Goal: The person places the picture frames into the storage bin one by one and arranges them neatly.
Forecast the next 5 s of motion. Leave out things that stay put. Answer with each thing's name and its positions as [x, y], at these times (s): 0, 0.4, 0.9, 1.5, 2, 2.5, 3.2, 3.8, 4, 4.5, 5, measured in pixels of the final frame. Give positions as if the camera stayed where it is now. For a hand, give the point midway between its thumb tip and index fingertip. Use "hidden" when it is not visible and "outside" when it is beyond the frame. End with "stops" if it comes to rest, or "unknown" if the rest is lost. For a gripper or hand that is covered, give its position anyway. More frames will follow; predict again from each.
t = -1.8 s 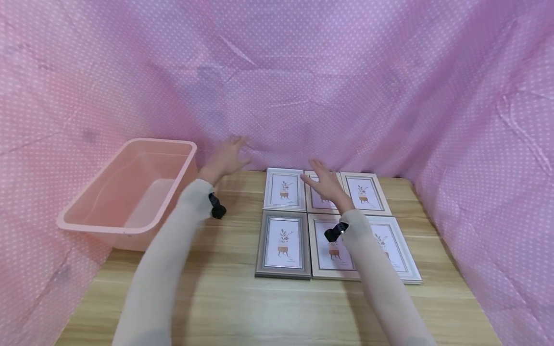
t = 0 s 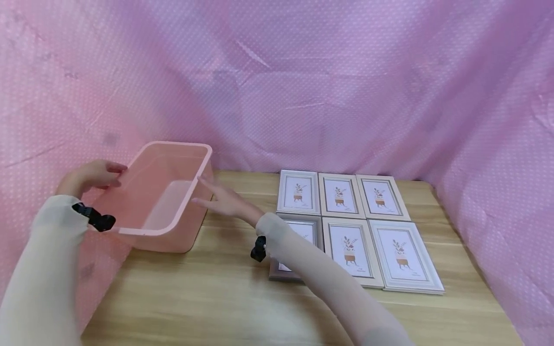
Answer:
pink plastic storage bin: [158, 196] [170, 197] [201, 196] [218, 195] [232, 195] [238, 194] stops
left hand: [114, 179] [123, 182] [159, 182] [177, 180] [191, 181] [197, 179] stops
right hand: [190, 187] [201, 191] [237, 189] [256, 188] [270, 190] [276, 191] [289, 185] [372, 162] [386, 166] [397, 178] [397, 182]

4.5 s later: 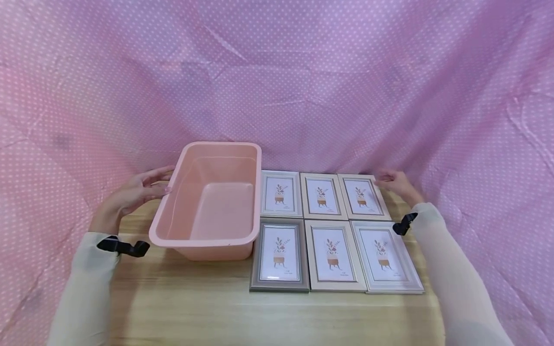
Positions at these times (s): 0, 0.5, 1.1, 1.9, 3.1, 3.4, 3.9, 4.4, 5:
light wood picture frame: [363, 197] [363, 197] [362, 196] [363, 196] [363, 188] [362, 185] [358, 180] [344, 167] [308, 145]
right hand: [378, 178] [377, 182] [372, 186] [375, 185] [380, 167] [378, 162] [378, 156] [370, 141] [339, 115]

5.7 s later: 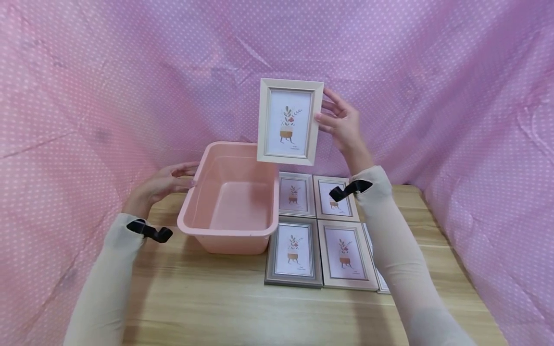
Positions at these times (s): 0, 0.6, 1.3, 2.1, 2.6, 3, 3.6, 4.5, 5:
light wood picture frame: [289, 122] [260, 126] [246, 136] [246, 140] [246, 148] [250, 151] [247, 162] [241, 165] [244, 167]
right hand: [318, 100] [287, 104] [270, 118] [269, 123] [267, 129] [269, 132] [262, 143] [253, 146] [257, 149]

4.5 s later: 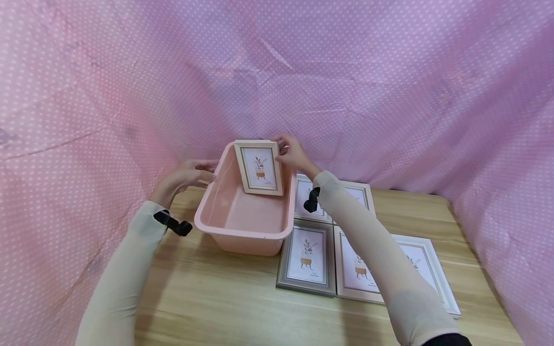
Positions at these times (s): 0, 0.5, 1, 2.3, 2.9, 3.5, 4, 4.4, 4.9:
right hand: [272, 150] [276, 152] [275, 155] [280, 149] [298, 148] [339, 163] [370, 178] [376, 188] [370, 192]

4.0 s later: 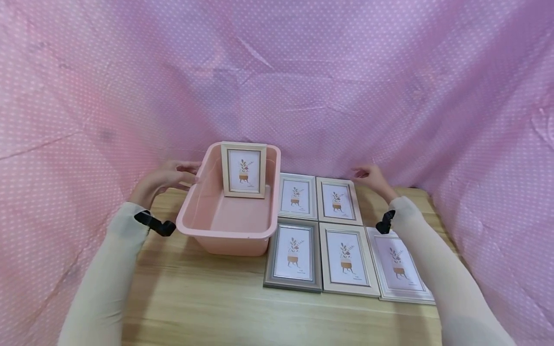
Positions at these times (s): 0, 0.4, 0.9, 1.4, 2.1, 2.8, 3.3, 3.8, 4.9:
right hand: [352, 174] [358, 184] [353, 188] [350, 189] [350, 188] [349, 187] [347, 187] [347, 184] [354, 168]

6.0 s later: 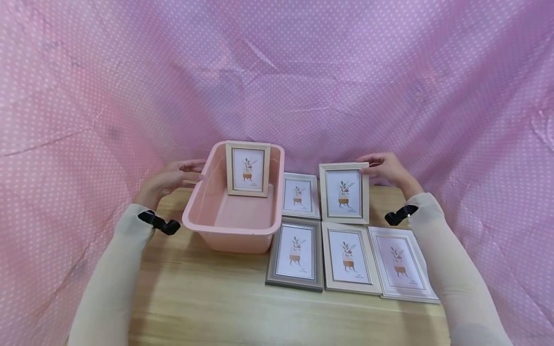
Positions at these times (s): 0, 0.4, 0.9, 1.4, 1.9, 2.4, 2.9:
light wood picture frame: [345, 193] [344, 193] [344, 192] [344, 186] [346, 172] [336, 157] [325, 148]
right hand: [359, 166] [359, 167] [359, 165] [360, 160] [365, 144] [362, 128] [352, 119]

